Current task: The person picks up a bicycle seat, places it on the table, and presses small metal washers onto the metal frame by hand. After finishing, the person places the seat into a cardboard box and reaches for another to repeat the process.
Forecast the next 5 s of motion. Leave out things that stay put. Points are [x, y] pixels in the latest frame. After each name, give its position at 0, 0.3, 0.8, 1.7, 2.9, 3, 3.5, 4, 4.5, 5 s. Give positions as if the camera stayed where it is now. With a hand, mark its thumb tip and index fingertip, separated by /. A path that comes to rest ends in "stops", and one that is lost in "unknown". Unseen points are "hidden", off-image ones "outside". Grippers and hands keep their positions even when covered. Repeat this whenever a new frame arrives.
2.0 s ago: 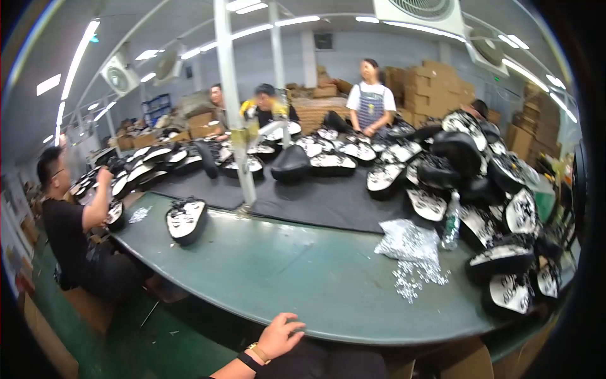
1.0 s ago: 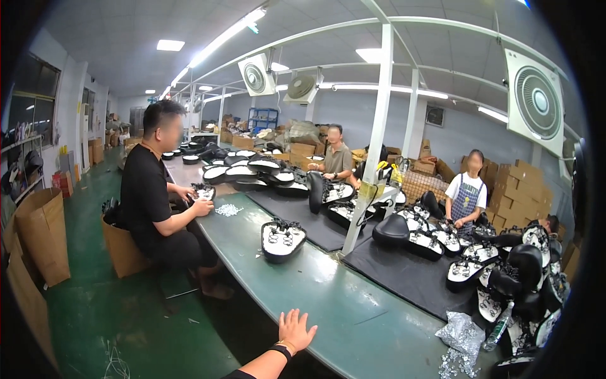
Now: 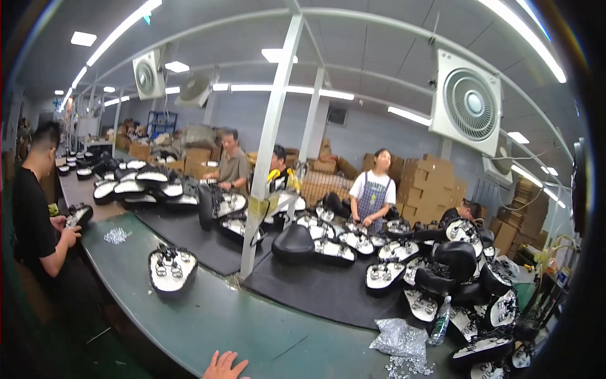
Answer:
black bicycle seat with white underside and springs: [333, 252] [333, 252] [333, 252] [326, 251] [355, 372] [354, 372] hidden hidden hidden [337, 323]
black bicycle seat with white underside and springs: [294, 244] [294, 244] [294, 244] [285, 241] [277, 310] [278, 313] [283, 305] stops
left hand: outside/[243, 360] outside/[242, 368] outside [288, 269]/[280, 262] [277, 356]/[280, 348] [281, 359]/[284, 354] [282, 373]/[279, 371] [225, 366]/[220, 362] [213, 370]/[204, 366] [207, 228]/[204, 228]
right hand: outside outside [315, 329]/[313, 328] [324, 262]/[320, 270] outside outside [336, 320]/[335, 317] [249, 353]/[242, 349] [235, 324]/[231, 319] [216, 250]/[212, 250]

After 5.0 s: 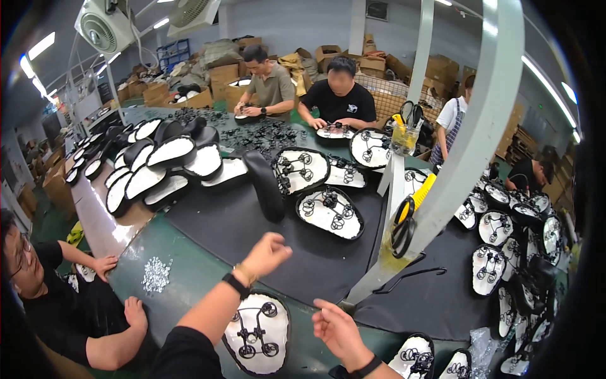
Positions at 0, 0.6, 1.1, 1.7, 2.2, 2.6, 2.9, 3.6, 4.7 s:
black bicycle seat with white underside and springs: [264, 186] [263, 177] [231, 226] [207, 280] stops
black bicycle seat with white underside and springs: [329, 212] [334, 212] [305, 268] [372, 355] [411, 324] [402, 327] [404, 323] [454, 336] outside
black bicycle seat with white underside and springs: [300, 171] [300, 171] [300, 171] [300, 171] [300, 171] [314, 185] [303, 187] [317, 311] [327, 325]
left hand: [292, 252]/[283, 241] [282, 202]/[257, 193] [216, 240]/[227, 239] [185, 305]/[184, 302] [314, 229]/[302, 232] [330, 210]/[329, 213] [305, 212]/[310, 211] [288, 332]/[281, 322] outside
right hand: [325, 311]/[316, 305] [339, 225]/[333, 235] [321, 291]/[316, 291] [399, 366]/[391, 364] [436, 334]/[433, 335] [427, 336]/[424, 342] [420, 340]/[417, 342] [473, 351]/[469, 340] outside

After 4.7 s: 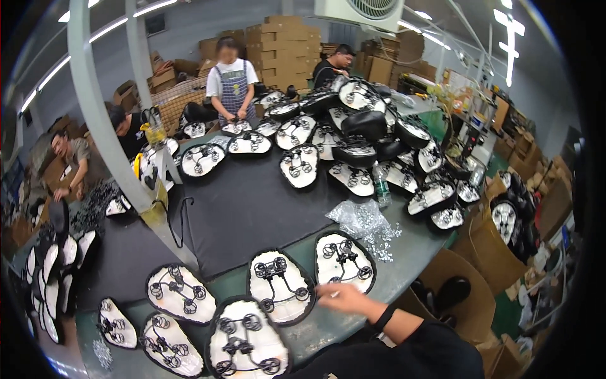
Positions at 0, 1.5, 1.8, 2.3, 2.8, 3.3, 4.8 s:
black bicycle seat with white underside and springs: [344, 263] [344, 263] [344, 263] [337, 285] [337, 283] [345, 286] [347, 286]
black bicycle seat with white underside and springs: [246, 343] [217, 355] [251, 357] stops
small metal washer: hidden hidden hidden hidden hidden [378, 259] [386, 285]
left hand: [242, 354]/[246, 343] outside [318, 348]/[310, 344] [357, 311]/[354, 308] [358, 308]/[356, 303] [367, 314]/[365, 307] [370, 314]/[371, 308]
right hand: [319, 302]/[316, 291] [372, 294]/[366, 277] [380, 297]/[378, 294] [373, 308]/[373, 305] [377, 292]/[375, 291] [379, 262]/[379, 258] [388, 287]/[387, 284]

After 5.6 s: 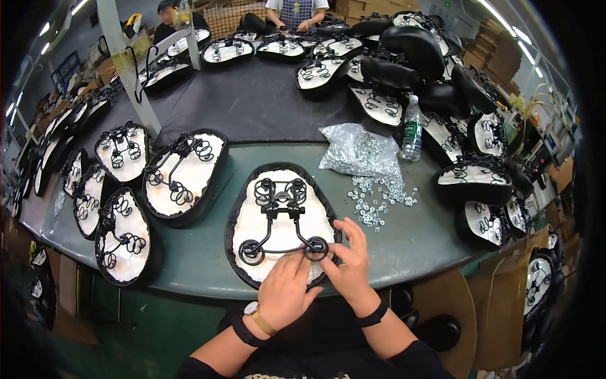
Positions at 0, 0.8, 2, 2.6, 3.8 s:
black bicycle seat with white underside and springs: [282, 226] [280, 223] [263, 218] stops
small metal washer: [321, 250] [311, 244] [264, 258] [270, 261] [270, 261]
left hand: [317, 291]/[310, 252] [315, 280]/[310, 245] [276, 284]/[263, 256] [278, 286]/[269, 262] [279, 287]/[268, 262]
right hand: [320, 255]/[323, 248] [313, 245]/[320, 245] [276, 287]/[277, 266] [288, 288]/[281, 256] [290, 292]/[283, 260]

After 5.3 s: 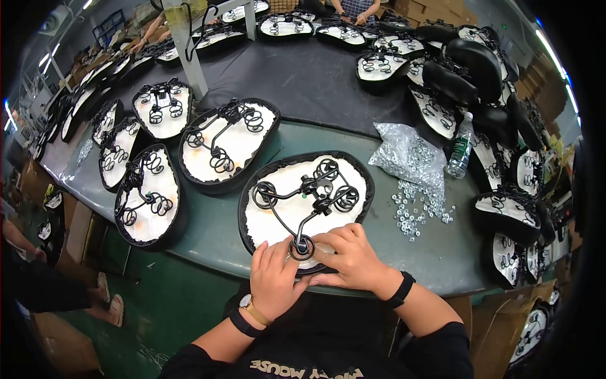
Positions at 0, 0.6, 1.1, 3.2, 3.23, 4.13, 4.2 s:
black bicycle seat with white underside and springs: [305, 208] [307, 207] [323, 220] [357, 215] [357, 213] [355, 209] [352, 209]
small metal washer: hidden hidden [411, 236] [346, 245] [345, 243] [345, 236] [343, 237]
left hand: [305, 275]/[301, 245] [304, 277]/[300, 244] [308, 295]/[307, 282] [331, 284]/[329, 252] [332, 284]/[329, 251] [343, 285]/[333, 247] [342, 282]/[331, 243]
right hand: [313, 283]/[314, 251] [319, 278]/[316, 256] [405, 261]/[413, 241] [344, 251]/[342, 248] [346, 251]/[344, 249] [339, 265]/[337, 240] [338, 267]/[333, 242]

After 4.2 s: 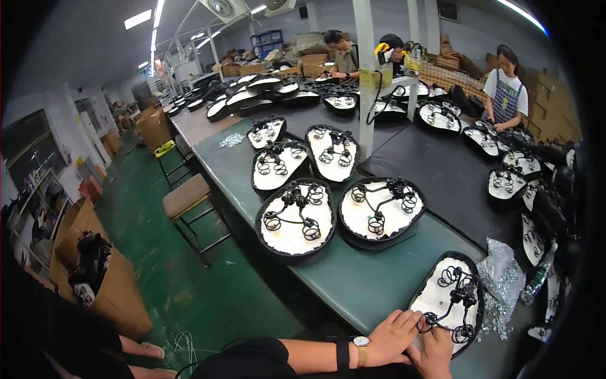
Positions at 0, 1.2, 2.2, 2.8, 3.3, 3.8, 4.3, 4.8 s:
black bicycle seat with white underside and springs: [449, 301] [447, 307] [441, 320] [421, 297] [434, 309] [439, 309] stops
small metal washer: hidden hidden hidden [473, 331] [442, 359] [439, 352] [434, 340] [438, 338]
left hand: [408, 356]/[421, 322] [394, 353]/[420, 321] [393, 330]/[403, 323] [359, 330]/[367, 319] [392, 367]/[401, 362] [401, 371]/[429, 337] [405, 373]/[433, 337] [413, 367]/[441, 339]
right hand: [413, 343]/[422, 322] [401, 344]/[419, 330] [400, 377]/[391, 376] [464, 342]/[474, 331] [439, 366]/[444, 359] [439, 356]/[445, 351] [434, 348]/[438, 345] [439, 347]/[442, 342]

